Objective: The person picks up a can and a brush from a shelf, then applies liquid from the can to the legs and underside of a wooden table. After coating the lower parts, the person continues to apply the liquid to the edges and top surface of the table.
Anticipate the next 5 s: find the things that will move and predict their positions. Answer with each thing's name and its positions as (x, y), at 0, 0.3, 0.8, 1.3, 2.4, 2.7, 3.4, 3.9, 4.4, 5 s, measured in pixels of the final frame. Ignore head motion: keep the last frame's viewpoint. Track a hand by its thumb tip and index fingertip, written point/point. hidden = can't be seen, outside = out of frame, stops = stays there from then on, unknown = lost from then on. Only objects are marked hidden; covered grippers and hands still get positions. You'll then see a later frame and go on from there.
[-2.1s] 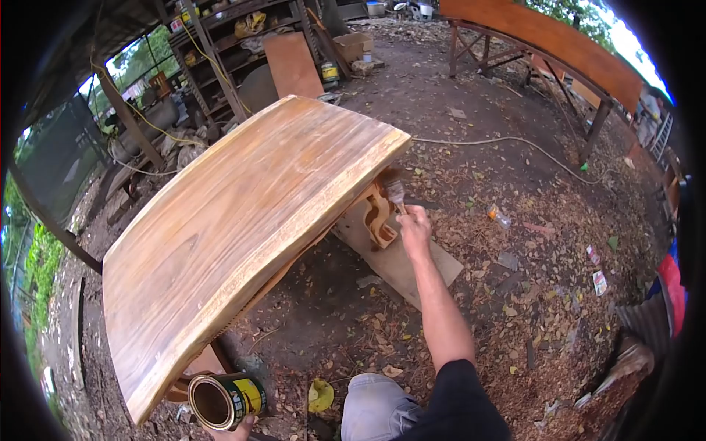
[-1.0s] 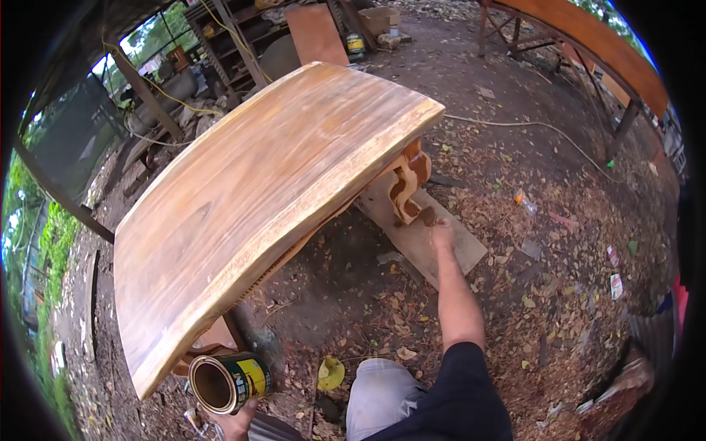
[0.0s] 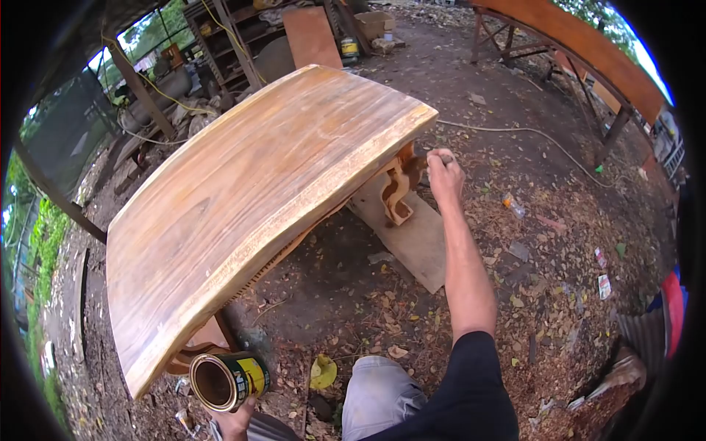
green and yellow varnish can: (228, 379) (225, 380) (224, 380) (223, 382) (200, 423) (192, 436) outside outside (187, 440) (180, 437)
paint brush: (425, 163) (425, 193) (389, 205) (389, 218) (351, 243) (243, 343) (226, 346) (220, 345) (210, 336) (200, 352)
left hand: (253, 400)/(217, 372) (251, 400)/(213, 371) (248, 400)/(211, 371) (248, 401)/(211, 373) (223, 436)/(187, 413) outside/(181, 426) outside outside outside/(177, 436) outside/(168, 430)
right hand: (436, 159)/(434, 156) (445, 192)/(443, 185) (391, 212)/(390, 206) (386, 229)/(385, 223) (366, 264)/(364, 259) (253, 346)/(249, 340) (233, 344)/(232, 342) (220, 336)/(224, 342) (205, 329)/(205, 332) (208, 343)/(206, 344)

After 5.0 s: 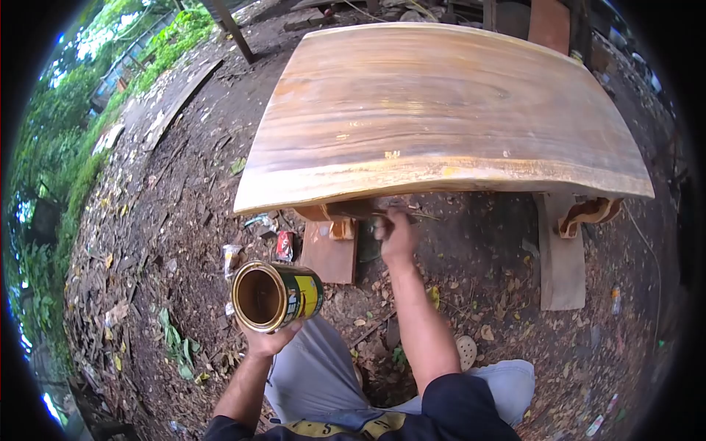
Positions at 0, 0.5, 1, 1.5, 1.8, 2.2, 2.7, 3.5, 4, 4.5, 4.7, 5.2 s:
green and yellow varnish can: (275, 295) (258, 299) (242, 300) (245, 300) (256, 295) (263, 292) (272, 289) (323, 285) (481, 283) hidden hidden hidden
paint brush: (370, 212) (326, 229) (331, 248) (352, 238) (350, 232) (362, 214) (371, 205) (530, 221) (645, 248) hidden hidden hidden
left hand: (298, 323)/(261, 277) (281, 322)/(249, 284) (265, 323)/(233, 288) (270, 323)/(237, 285) (280, 321)/(243, 277) (286, 318)/(249, 275) (291, 317)/(256, 274) (340, 320)/(307, 265) (491, 347)/(470, 250) unknown
right hand: (389, 209)/(385, 208) (328, 237)/(327, 234) (337, 258)/(333, 252) (357, 242)/(358, 237) (360, 229)/(357, 229) (382, 216)/(376, 214) (389, 206)/(383, 204) (538, 237)/(539, 227) (648, 259)/(645, 255) unknown

